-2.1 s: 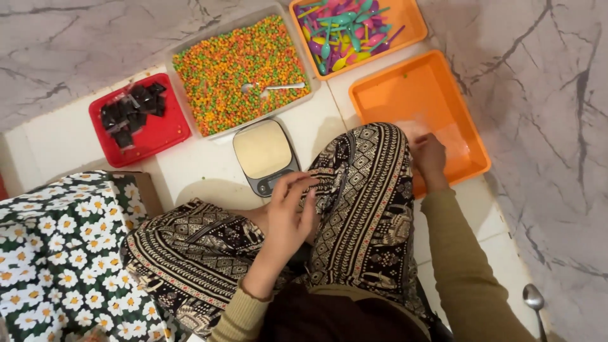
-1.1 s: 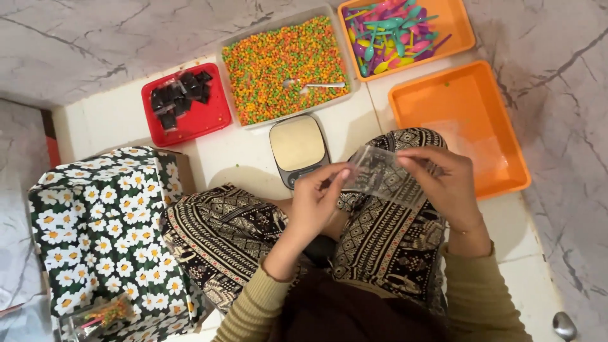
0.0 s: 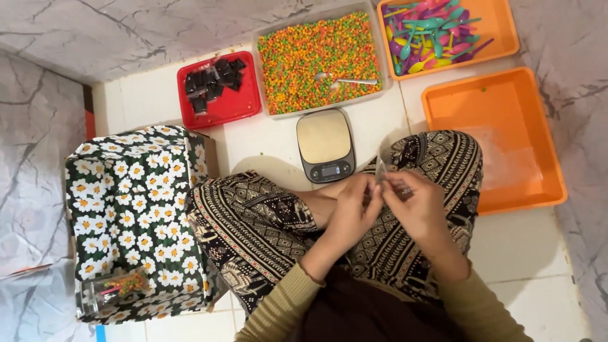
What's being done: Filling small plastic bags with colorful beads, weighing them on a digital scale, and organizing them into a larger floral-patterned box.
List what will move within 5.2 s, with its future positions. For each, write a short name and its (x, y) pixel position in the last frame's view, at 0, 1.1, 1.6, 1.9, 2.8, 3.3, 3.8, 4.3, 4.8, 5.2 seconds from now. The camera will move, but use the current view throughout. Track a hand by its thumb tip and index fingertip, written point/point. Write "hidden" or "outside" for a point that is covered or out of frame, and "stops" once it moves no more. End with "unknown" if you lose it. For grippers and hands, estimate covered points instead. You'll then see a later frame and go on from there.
clear plastic bag: (382, 172) (354, 151) (319, 146) (309, 144) (320, 180) (311, 180) (252, 140) (247, 123) (261, 124) (260, 105)
teal plastic spoon: hidden hidden hidden hidden (322, 169) (312, 178) (251, 146) (248, 128) (262, 128) (258, 111)
metal scooping spoon: (345, 80) (345, 80) (345, 80) (345, 80) (345, 80) (345, 80) (335, 71) (339, 72) (351, 15) (328, 56)
left hand: (382, 187)/(376, 191) (367, 173)/(352, 131) (339, 159)/(313, 126) (329, 157)/(304, 124) (341, 191)/(314, 155) (330, 193)/(307, 160) (274, 145)/(244, 117) (269, 128)/(238, 104) (283, 131)/(254, 104) (270, 110)/(250, 88)
right hand: (383, 185)/(382, 177) (408, 101)/(406, 106) (401, 43)/(400, 43) (412, 34)/(407, 35) (320, 169)/(321, 160) (316, 188)/(315, 165) (351, 79)/(351, 75) (354, 79)/(360, 77) (367, 11)/(364, 16) (348, 44)/(347, 49)

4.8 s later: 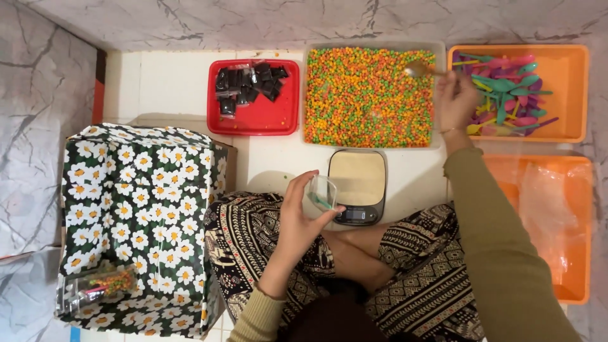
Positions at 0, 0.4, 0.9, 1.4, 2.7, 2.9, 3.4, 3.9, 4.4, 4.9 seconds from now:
clear plastic bag: (321, 195) (320, 166) (329, 122) (307, 129) (330, 126) (325, 126) (325, 131) (327, 134) (345, 134) (337, 137)
teal plastic spoon: (321, 200) (316, 171) (313, 149) (310, 127) (326, 126) (328, 126) (327, 131) hidden hidden hidden
metal scooping spoon: (429, 71) (386, 99) (375, 99) (384, 100) (351, 120) (363, 113) (399, 133) (403, 116) (373, 132) (439, 116)
left hand: (344, 209)/(317, 170) (329, 172)/(313, 145) (345, 145)/(318, 111) (318, 134)/(308, 123) (347, 143)/(323, 110) (339, 142)/(316, 111) (342, 145)/(317, 118) (345, 150)/(322, 116) (363, 150)/(337, 116) (355, 147)/(332, 124)
right hand: (450, 75)/(443, 77) (412, 94)/(408, 98) (404, 81)/(393, 94) (412, 94)/(402, 98) (363, 117)/(358, 123) (391, 129)/(383, 128) (407, 134)/(402, 142) (438, 114)/(432, 120) (380, 140)/(374, 137) (453, 120)/(442, 129)

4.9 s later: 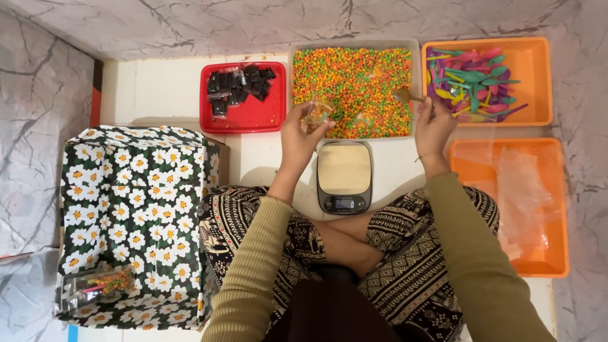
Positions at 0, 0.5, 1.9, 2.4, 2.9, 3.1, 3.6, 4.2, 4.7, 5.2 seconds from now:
clear plastic bag: (318, 117) (320, 118) (291, 162) (321, 183) (296, 187) (286, 174) (290, 156) (334, 167) (348, 174) (351, 166)
teal plastic spoon: hidden hidden (280, 180) (309, 197) (278, 197) (261, 181) (251, 153) hidden hidden hidden
metal scooping spoon: (417, 99) (394, 102) (387, 106) stops
left hand: (335, 125)/(313, 105) (337, 133)/(314, 104) (306, 186)/(270, 154) (321, 213)/(296, 178) (289, 207)/(261, 179) (280, 191)/(241, 163) (263, 163)/(237, 133) (329, 167)/(327, 146) (355, 176)/(358, 156) (349, 173)/(356, 149)
right hand: (427, 97)/(418, 107) (424, 102)/(424, 107) (383, 133)/(399, 110) (317, 196)/(310, 190) (293, 185)/(286, 186) (301, 123)/(299, 129) (273, 83)/(271, 70) (282, 70)/(277, 68) (331, 90)/(326, 82) (396, 130)/(393, 123)

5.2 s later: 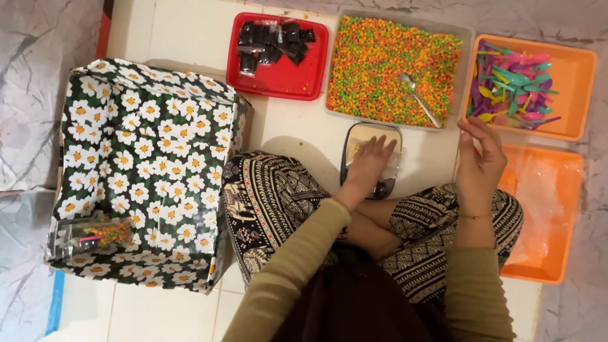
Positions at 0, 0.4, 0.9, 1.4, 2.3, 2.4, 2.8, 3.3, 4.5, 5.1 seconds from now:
clear plastic bag: (372, 155) (371, 155) (371, 155) (371, 155) (371, 155) (371, 155) (377, 158) (381, 155) (419, 227) (416, 253)
small black sachet: hidden hidden hidden (297, 33) (318, 39) (342, 57) (457, 157) (459, 189) (428, 265) (436, 306)
left hand: (378, 164)/(392, 141) (321, 134)/(301, 105) (254, 141)/(249, 130) (252, 132)/(250, 127) (259, 139)/(257, 133) (264, 140)/(262, 135) (373, 177)/(388, 137) (388, 175)/(400, 149) (443, 272)/(444, 260) (435, 294)/(441, 288)
right hand: (463, 134)/(459, 126) (404, 87)/(401, 76) (313, 45)/(310, 41) (300, 42)/(296, 33) (327, 48)/(323, 40) (353, 67)/(347, 57) (463, 164)/(469, 160) (462, 198)/(466, 193) (427, 276)/(425, 270) (451, 304)/(458, 299)

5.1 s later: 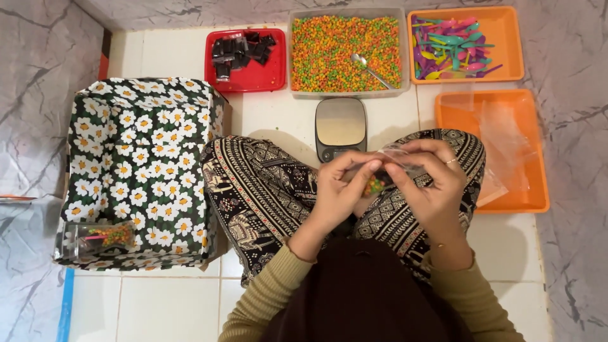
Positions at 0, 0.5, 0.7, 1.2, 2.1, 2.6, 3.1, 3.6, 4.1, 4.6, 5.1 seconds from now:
clear plastic bag: (380, 176) (381, 179) (380, 178) (376, 185) (376, 184) (373, 190) (353, 193) (167, 208) (122, 240) (125, 237) (136, 214)
small black sachet: (382, 175) (385, 176) (383, 175) (380, 181) (381, 182) (375, 185) (242, 204) (138, 219) (105, 244) (107, 242) hidden
left hand: (379, 166)/(382, 159) (387, 162)/(384, 152) (386, 166)/(381, 155) (378, 163)/(377, 157) (369, 162)/(378, 158) (371, 171)/(376, 165) (347, 174)/(348, 168) (127, 215)/(123, 211) (94, 245)/(88, 244) (89, 244)/(86, 239) (160, 169)/(151, 155)
right hand: (390, 164)/(397, 162) (403, 165)/(404, 159) (399, 165)/(400, 160) (395, 167)/(394, 168) (401, 167)/(398, 164) (394, 175)/(393, 167) (363, 173)/(363, 169) (312, 187)/(297, 162) (332, 157)/(325, 144) (348, 152)/(343, 142) (557, 148)/(556, 139)

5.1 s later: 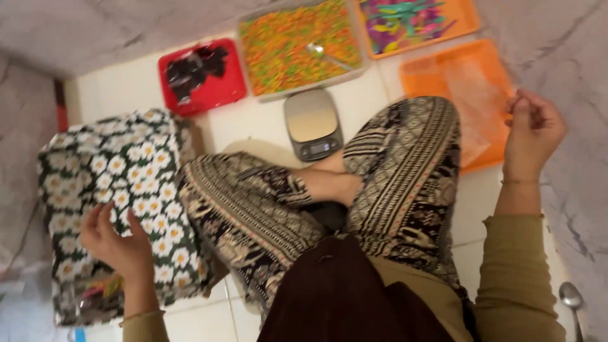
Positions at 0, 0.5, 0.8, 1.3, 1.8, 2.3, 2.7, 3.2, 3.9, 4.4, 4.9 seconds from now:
clear plastic bag: (125, 256) (129, 230) stops
clear plastic bag: hidden hidden (427, 66) (406, 85) (372, 82) (371, 81) (369, 86) (368, 93) (334, 87) (325, 90) (331, 103)
purple plastic spoon: hidden hidden hidden hidden hidden hidden hidden hidden hidden (399, 13) (331, 94)
left hand: (127, 213)/(112, 203) (366, 110)/(368, 92) (392, 116)/(397, 100) (373, 83)/(370, 72) (373, 110)/(369, 101) (381, 114)/(377, 106) (366, 105)/(364, 101) (381, 123)/(377, 76) (351, 114)/(334, 72) (347, 116)/(326, 76) (347, 124)/(325, 84)
right hand: (524, 103)/(521, 95) (454, 72)/(454, 65) (434, 67)/(438, 62) (442, 90)/(435, 88) (367, 101)/(372, 89) (380, 105)/(375, 99) (373, 107)/(379, 103) (377, 112)/(378, 103) (388, 51)/(384, 52) (391, 17)/outside (345, 84)/(342, 73)

